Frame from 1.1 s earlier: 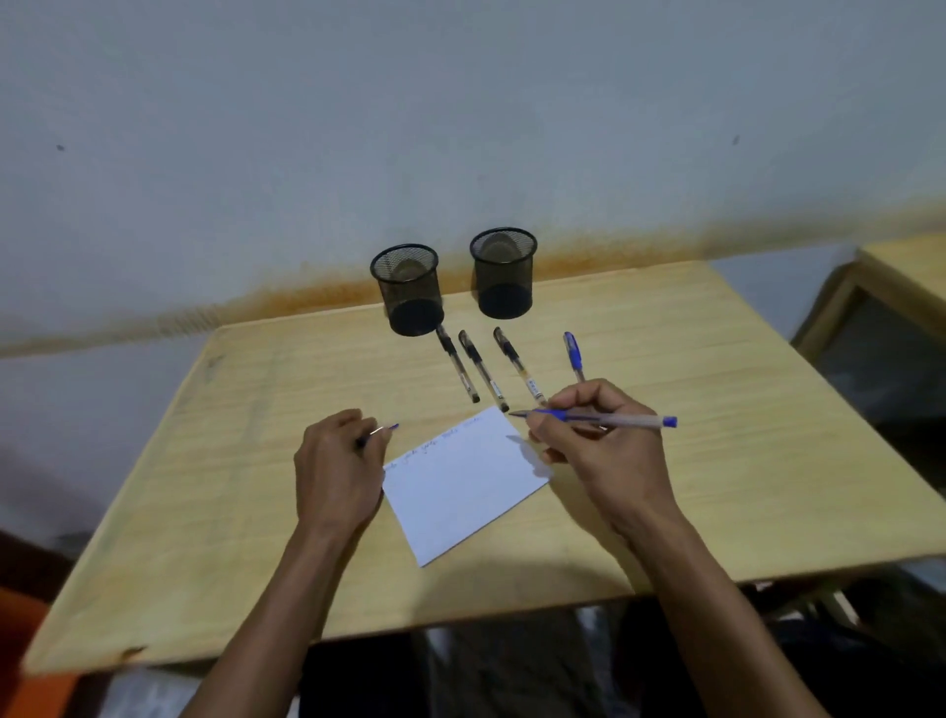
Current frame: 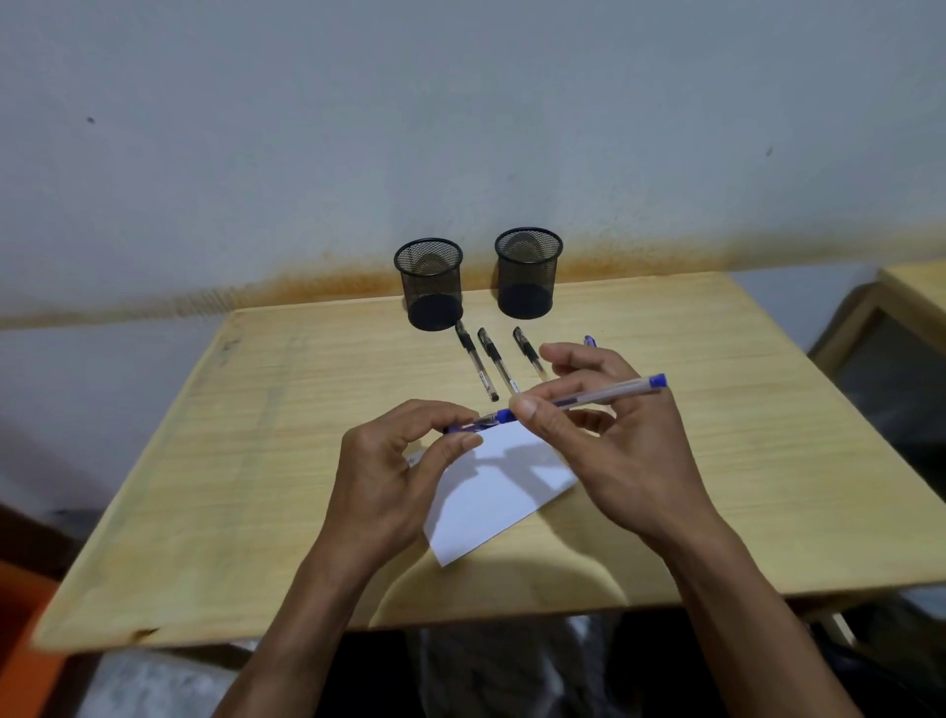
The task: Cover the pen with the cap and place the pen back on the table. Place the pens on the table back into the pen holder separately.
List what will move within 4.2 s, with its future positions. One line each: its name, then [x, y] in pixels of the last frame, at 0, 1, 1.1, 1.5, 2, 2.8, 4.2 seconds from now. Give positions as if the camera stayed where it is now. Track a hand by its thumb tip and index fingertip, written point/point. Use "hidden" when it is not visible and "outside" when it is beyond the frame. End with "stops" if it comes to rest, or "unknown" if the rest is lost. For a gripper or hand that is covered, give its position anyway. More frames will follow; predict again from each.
blue pen with clear barrel: [573, 401] [529, 413] [530, 421] [587, 371] [602, 384] [620, 372] [546, 243]
blue pen cap: [461, 428] [482, 411] [484, 413] [558, 342] [593, 346] [586, 342] [548, 230]
blue pen with clear barrel: [594, 349] [594, 349] [594, 349] [594, 349] [594, 349] [683, 309] [536, 162]
bunch of three black pens: [500, 364] [500, 364] [500, 364] [500, 364] [500, 364] [540, 327] [402, 198]
left hand: [468, 434]/[473, 417] [483, 418]/[487, 409] [494, 406]/[499, 402] [557, 348]/[549, 330] [520, 364]/[493, 349] [523, 374]/[505, 356] [418, 222]/[419, 244]
right hand: [518, 404]/[521, 402] [528, 417]/[527, 403] [536, 420]/[535, 407] [591, 371]/[589, 377] [631, 354]/[627, 370] [617, 373]/[627, 349] [528, 222]/[545, 204]

